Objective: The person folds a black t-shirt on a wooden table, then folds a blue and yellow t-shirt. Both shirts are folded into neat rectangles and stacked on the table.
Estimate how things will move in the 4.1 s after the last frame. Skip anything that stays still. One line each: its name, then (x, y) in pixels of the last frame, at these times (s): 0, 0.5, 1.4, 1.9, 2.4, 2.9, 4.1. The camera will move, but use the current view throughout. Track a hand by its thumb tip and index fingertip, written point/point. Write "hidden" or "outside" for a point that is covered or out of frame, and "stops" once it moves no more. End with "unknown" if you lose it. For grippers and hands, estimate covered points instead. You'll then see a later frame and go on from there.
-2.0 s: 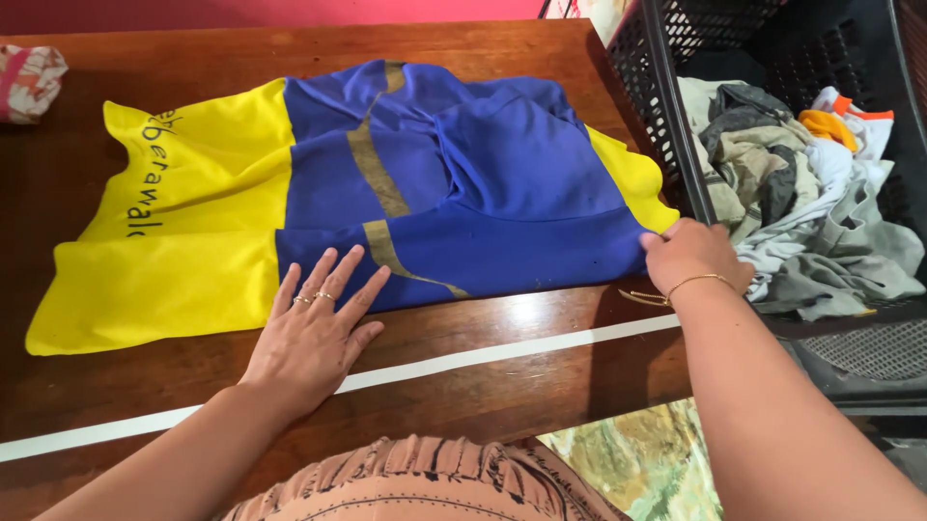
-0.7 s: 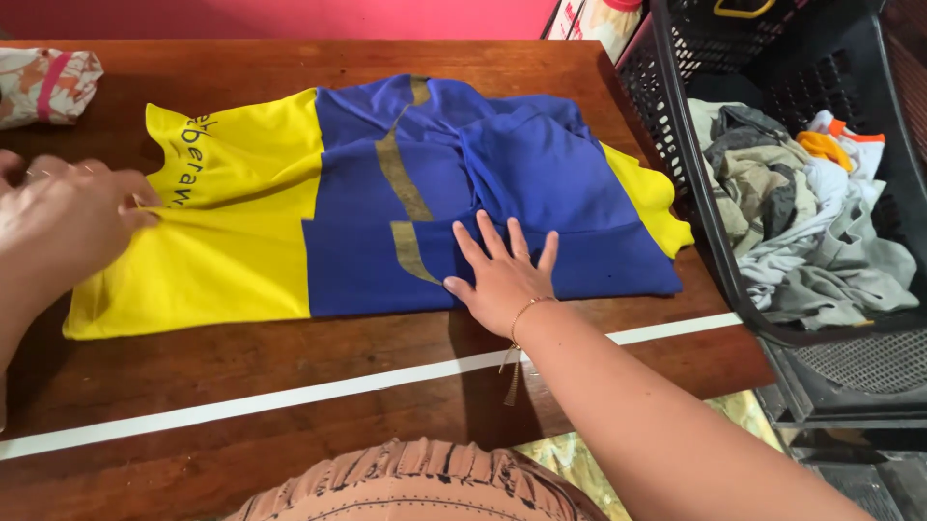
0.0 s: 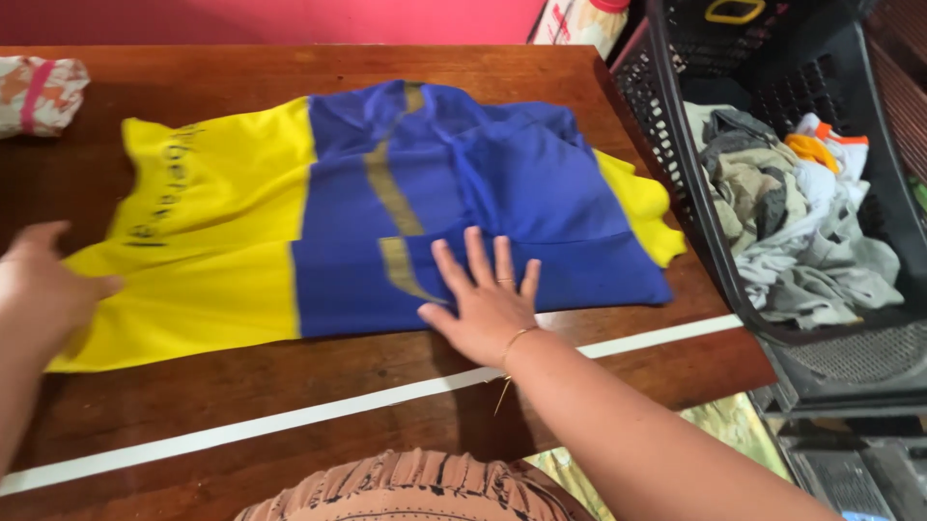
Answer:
blue and yellow t-shirt: (369, 217) (380, 217) (395, 217) (378, 218) (394, 219) (389, 226) (394, 251)
left hand: (112, 290)/(59, 230) (372, 211)/(381, 178) (441, 282)/(475, 287) (450, 250)/(433, 256) (487, 240)/(437, 191) (478, 268)/(471, 218) (230, 305)/(237, 269)
right hand: (423, 305)/(440, 244) (515, 220)/(511, 203) (622, 216)/(557, 225) (571, 243)/(579, 254) (579, 247)/(595, 202) (592, 260)/(598, 204) (445, 302)/(443, 237)

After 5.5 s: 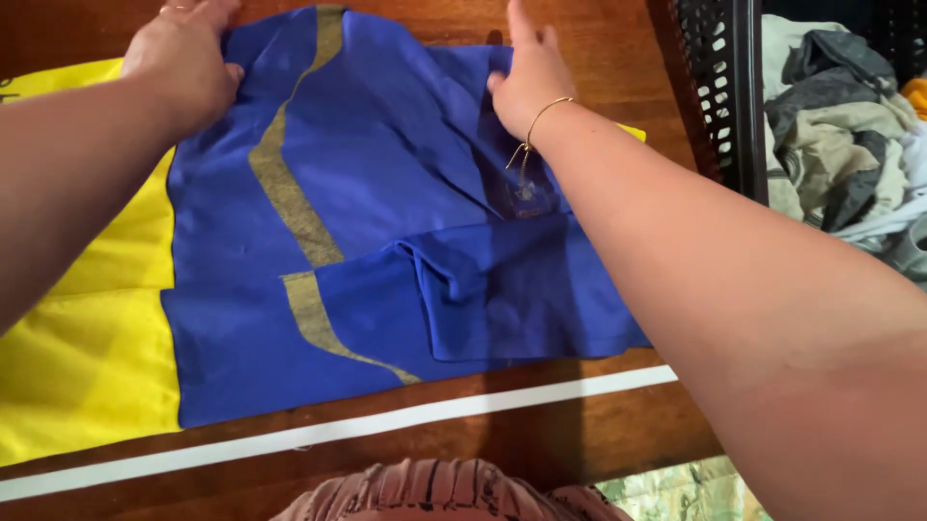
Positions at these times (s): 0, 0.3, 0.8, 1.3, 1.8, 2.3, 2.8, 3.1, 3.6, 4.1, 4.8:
blue and yellow t-shirt: (297, 232) (310, 228) (354, 238) (360, 239) (356, 234) (325, 248) (316, 264) (320, 252) (359, 251) (375, 255) (367, 257)
left hand: (230, 73)/(233, 10) (188, 76)/(191, 55) (247, 136)/(278, 130) (450, 76)/(437, 72) (419, 286)/(456, 258) (347, 317)/(396, 314) (330, 145)/(308, 137) (319, 119)/(300, 122) (410, 303)/(457, 283) (487, 341)/(507, 303) (498, 287)/(486, 279)
right hand: (501, 82)/outside (579, 61)/(581, 40) (619, 175)/(596, 170) (511, 290)/(491, 283) (591, 200)/(537, 220) (583, 289)/(598, 318) (595, 120)/(606, 134) (640, 89)/(644, 93) (608, 160)/(598, 147) (540, 287)/(540, 290) (557, 195)/(532, 250)

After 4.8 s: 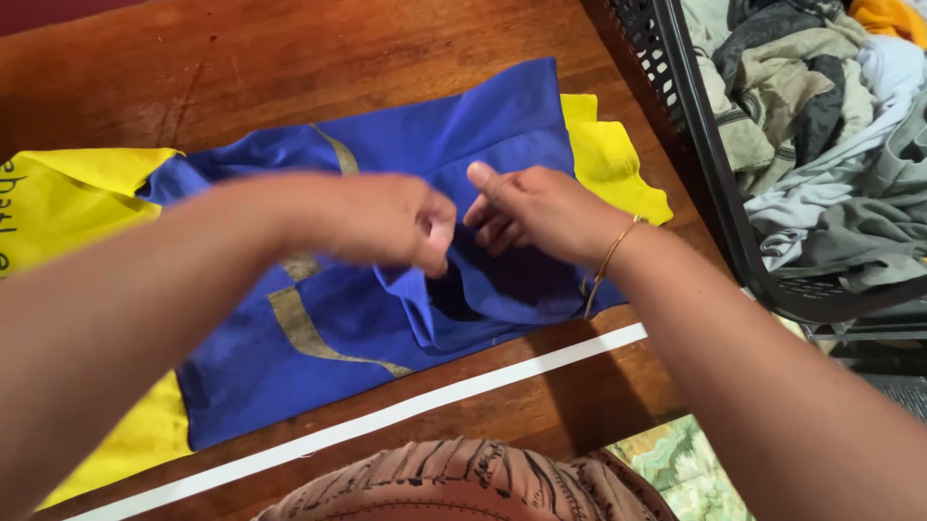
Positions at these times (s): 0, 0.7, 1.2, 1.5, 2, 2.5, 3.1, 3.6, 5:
blue and yellow t-shirt: (297, 268) (290, 251) (306, 243) (294, 250) (290, 245) (292, 241) (300, 255) (298, 247) (368, 253)
left hand: (436, 271)/(429, 265) (391, 173)/(373, 126) (365, 168)/(359, 146) (371, 168)/(374, 129) (373, 162)/(369, 130) (380, 177)/(365, 127) (338, 188)/(351, 148) (127, 239)/(148, 220) outside
right hand: (479, 164)/(476, 226) (513, 143)/(531, 129) (545, 166)/(550, 152) (519, 108)/(530, 144) (523, 107)/(543, 74) (540, 120)/(516, 93) (501, 166)/(500, 118) (167, 129)/(204, 125) (446, 132)/(471, 85)

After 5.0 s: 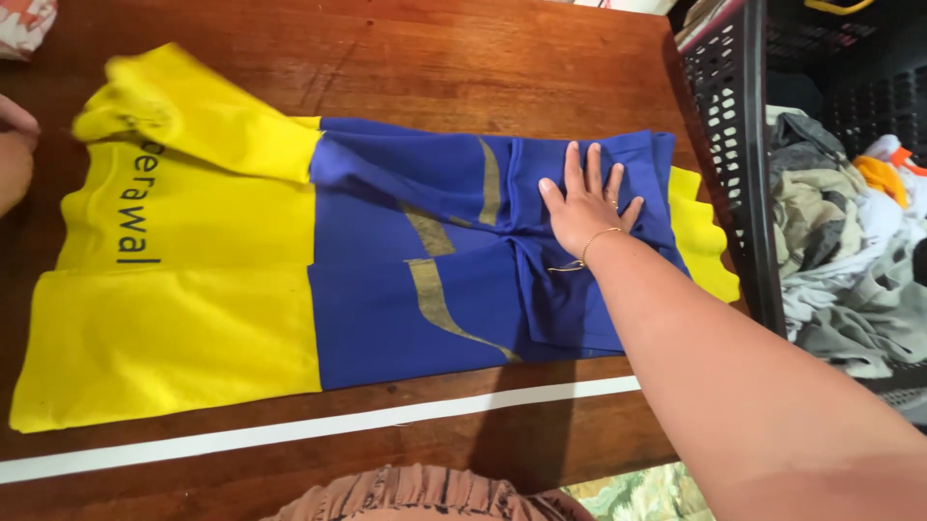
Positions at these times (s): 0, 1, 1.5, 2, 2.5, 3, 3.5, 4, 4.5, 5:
blue and yellow t-shirt: (398, 258) (381, 252) (375, 256) (382, 253) (384, 255) (394, 257) (424, 246) (464, 253) (474, 245) (540, 239)
left hand: (30, 122)/(37, 127) (37, 255)/(53, 233) outside (149, 176)/(118, 124) (101, 211)/(93, 203) (33, 228)/(36, 233) (166, 242)/(124, 184) (200, 247)/(155, 244) (198, 253)/(211, 179) (443, 258)/(426, 183)
right hand: (547, 182)/(575, 147) (421, 235)/(450, 151) (457, 194)/(450, 187) (482, 178)/(507, 138) (438, 213)/(445, 180) (440, 220)/(442, 221) (325, 262)/(332, 192) (246, 350)/(237, 263) (290, 211)/(280, 198) (463, 206)/(393, 218)

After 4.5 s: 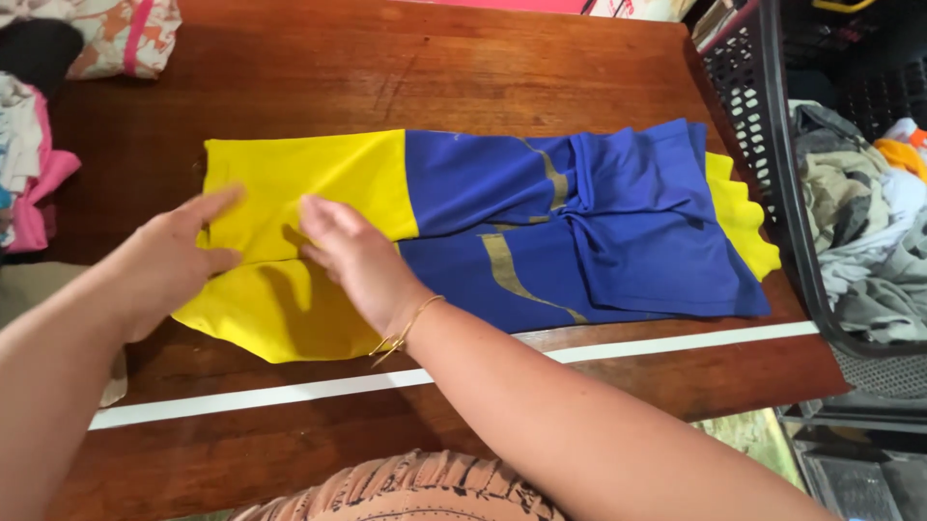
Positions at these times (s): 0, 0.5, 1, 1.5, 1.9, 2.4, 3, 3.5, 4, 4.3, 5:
blue and yellow t-shirt: (478, 234) (539, 228) (530, 225) (561, 228) (572, 234) (572, 236) (578, 221) (584, 207) (591, 218) (539, 229) (535, 230)
left hand: (230, 261)/(237, 196) (451, 250)/(430, 184) (344, 266)/(354, 270) (376, 131)/(370, 111) (399, 145)/(380, 151) (465, 198)/(459, 148) (415, 103)/(402, 89) (544, 113)/(516, 78) (504, 162)/(500, 121) (422, 215)/(392, 181) (453, 231)/(451, 177)
right hand: (313, 206)/(301, 204) (464, 201)/(401, 220) (395, 242)/(407, 196) (500, 312)/(531, 249) (521, 329)/(523, 253) (393, 349)/(435, 326) (474, 307)/(473, 321) (608, 298)/(585, 301) (615, 315)/(613, 313) (602, 326)/(599, 325) (500, 318)/(520, 256)

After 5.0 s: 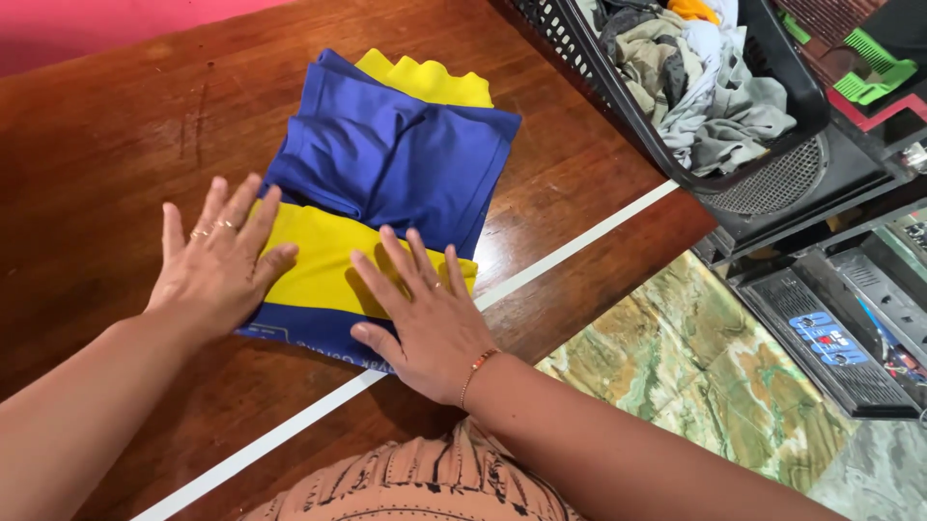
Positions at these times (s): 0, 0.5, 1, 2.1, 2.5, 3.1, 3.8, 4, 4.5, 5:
blue and yellow t-shirt: (377, 217) (351, 233) (292, 296) (249, 227) (254, 236) (258, 235) (257, 286) (252, 275) (231, 299) (231, 299)
left hand: (290, 249)/(270, 193) (314, 366)/(314, 280) (220, 434)/(253, 357) (160, 327)/(147, 310) (180, 347)/(97, 294) (178, 370)/(228, 295) (171, 300)/(62, 246) (154, 278)/(72, 235) (234, 255)/(183, 213) (53, 313)/(7, 307)
right hand: (357, 324)/(359, 253) (376, 394)/(358, 302) (462, 316)/(430, 276) (381, 229)/(393, 232) (393, 241)/(414, 180) (417, 272)/(360, 246) (360, 212)/(389, 157) (365, 197)/(382, 143) (278, 247)/(269, 176) (381, 212)/(407, 179)

